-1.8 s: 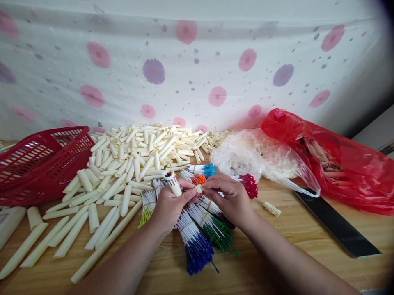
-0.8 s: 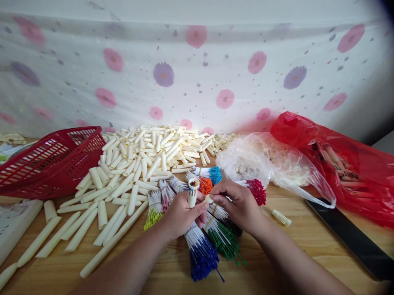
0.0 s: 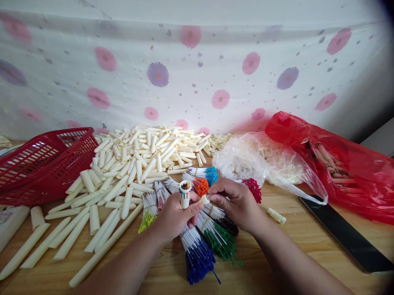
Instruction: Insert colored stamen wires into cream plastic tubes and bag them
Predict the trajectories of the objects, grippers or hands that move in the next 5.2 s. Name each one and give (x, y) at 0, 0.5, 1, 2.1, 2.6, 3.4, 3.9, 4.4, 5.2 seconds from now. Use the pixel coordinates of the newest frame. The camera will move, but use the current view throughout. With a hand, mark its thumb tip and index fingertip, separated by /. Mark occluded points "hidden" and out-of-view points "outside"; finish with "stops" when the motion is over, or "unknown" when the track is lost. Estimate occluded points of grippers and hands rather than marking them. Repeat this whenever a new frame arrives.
cream tube filled with colored wires: (185, 195) (194, 201) (191, 197) (190, 195) (192, 197) (189, 204) (191, 209) (194, 212) (205, 203)
small cream plastic plug with stem: (204, 199) (207, 201) (205, 199) (205, 198) (204, 198) (202, 197) (229, 224) (211, 224) (215, 197)
left hand: (207, 203)/(198, 216) (204, 204)/(196, 215) (203, 202)/(196, 214) (202, 201)/(196, 212) (202, 202)/(196, 211) (199, 199)/(198, 208) (200, 200)/(201, 202) (203, 203)/(203, 209) (207, 209)/(204, 214)
right hand: (209, 197)/(211, 201) (209, 196)/(216, 208) (206, 198)/(211, 206) (209, 196)/(208, 201) (207, 194)/(212, 201) (204, 195)/(205, 198) (239, 247)/(238, 218) (210, 240)/(207, 220) (219, 194)/(213, 198)

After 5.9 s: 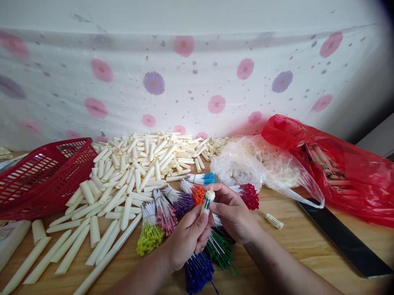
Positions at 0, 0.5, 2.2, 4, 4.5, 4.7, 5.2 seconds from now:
cream tube filled with colored wires: (206, 206) (202, 214) hidden hidden hidden hidden hidden
small cream plastic plug with stem: hidden hidden hidden hidden (218, 194) (220, 203) (228, 235)
left hand: (207, 212)/(210, 224) (200, 210)/(207, 225) (213, 240)/(210, 229) (191, 205)/(192, 205) (200, 213)/(203, 209) (203, 214)/(200, 221) (216, 238)/(211, 237)

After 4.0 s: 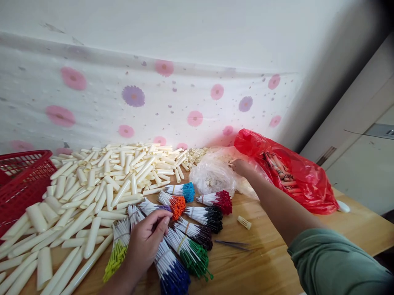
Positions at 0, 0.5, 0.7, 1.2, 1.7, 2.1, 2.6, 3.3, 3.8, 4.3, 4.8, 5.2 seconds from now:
small cream plastic plug with stem: hidden (197, 202) (199, 211) (205, 240) (197, 238) (194, 220) (212, 194) (232, 205) (247, 213) stops
slotted cream plastic sleeve: (244, 222) (244, 222) (244, 222) (244, 222) (247, 221) (249, 219) (251, 218) (251, 210) (291, 245) (243, 231) (207, 221) (184, 214)
cream tapered plastic tube: hidden hidden hidden hidden hidden hidden hidden hidden hidden (164, 190) (168, 202) (175, 218)
left hand: (170, 217)/(172, 217) (178, 223)/(182, 219) (181, 224)/(179, 232) (194, 246)/(189, 247) (190, 240)/(186, 256) (187, 220)/(190, 223) (212, 197)/(209, 201) (160, 170)/(159, 174) (165, 179)/(163, 175) (168, 202)/(163, 185) (177, 210)/(174, 200) (181, 218)/(180, 210)
right hand: (231, 167)/(232, 164) (198, 206)/(198, 203) (178, 238)/(175, 220) (201, 255)/(203, 238) (224, 237)/(221, 226) (245, 217)/(238, 210) (246, 218)/(240, 208) (247, 211)/(247, 214) (273, 244)/(259, 216) (221, 229)/(213, 229) (181, 216)/(178, 199) (185, 217)/(180, 211)

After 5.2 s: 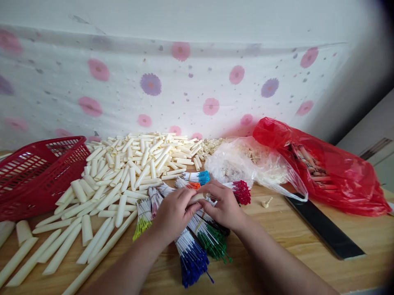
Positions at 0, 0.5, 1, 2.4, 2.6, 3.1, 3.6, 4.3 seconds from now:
slotted cream plastic sleeve: (200, 197) (206, 193) (203, 199) (214, 212) (210, 213) (206, 201) (211, 201) hidden
cream tapered plastic tube: (192, 200) (192, 195) (198, 201) (207, 213) (204, 212) (198, 203) (200, 205) hidden
left hand: (197, 201)/(196, 194) (196, 199)/(198, 193) (200, 203)/(201, 201) (210, 214)/(208, 216) (206, 211)/(204, 216) (198, 205)/(196, 205) (202, 208)/(198, 211) (200, 201)/(198, 202)
right hand: (202, 200)/(197, 194) (203, 197)/(199, 188) (207, 194)/(207, 194) (216, 191)/(200, 176) (215, 186)/(203, 179) (209, 190)/(205, 198) (209, 204)/(206, 200) (202, 200)/(203, 197)

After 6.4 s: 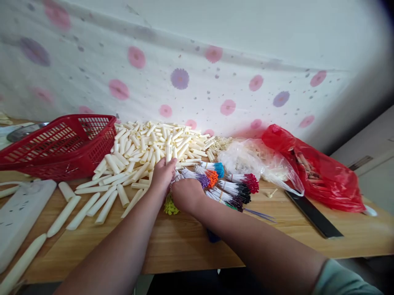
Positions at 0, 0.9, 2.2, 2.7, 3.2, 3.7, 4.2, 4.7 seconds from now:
slotted cream plastic sleeve: (169, 149) (192, 160) (208, 169) (210, 175) (217, 192) (219, 188) (222, 180) (220, 178)
cream tapered plastic tube: (168, 159) (183, 166) (203, 178) (205, 181) (212, 186) (213, 184) (210, 179) (210, 177)
yellow-tipped stamen wire: hidden hidden (220, 180) (226, 178) (265, 187) (243, 181) (221, 180) (219, 178)
left hand: (179, 159)/(174, 163) (192, 170)/(188, 171) (216, 183)/(211, 187) (219, 184)/(213, 189) (222, 189)/(221, 188) (223, 187)/(219, 189) (212, 180)/(213, 176) (213, 178)/(210, 174)

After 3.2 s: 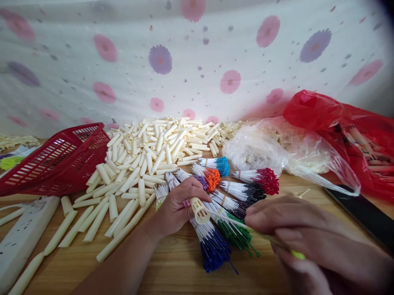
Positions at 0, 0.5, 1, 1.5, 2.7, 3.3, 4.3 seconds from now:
slotted cream plastic sleeve: (201, 212) (206, 206) (208, 195) (206, 191) (167, 169) (184, 177) (184, 177)
cream tapered plastic tube: (195, 203) (197, 200) (194, 192) (193, 189) (161, 174) (175, 180) (173, 180)
yellow-tipped stamen wire: (262, 234) (223, 214) (207, 194) (204, 191) hidden hidden hidden
left hand: (206, 209)/(210, 204) (208, 206)/(208, 204) (195, 195)/(201, 186) (194, 194)/(195, 183) (169, 172)/(169, 172) (174, 184)/(177, 183) (176, 183)/(177, 182)
right hand: (265, 256)/(264, 244) (231, 220)/(219, 218) (225, 195)/(216, 197) (215, 190)/(214, 195) (189, 194)/(192, 199) (186, 201)/(191, 206) (189, 196)/(193, 198)

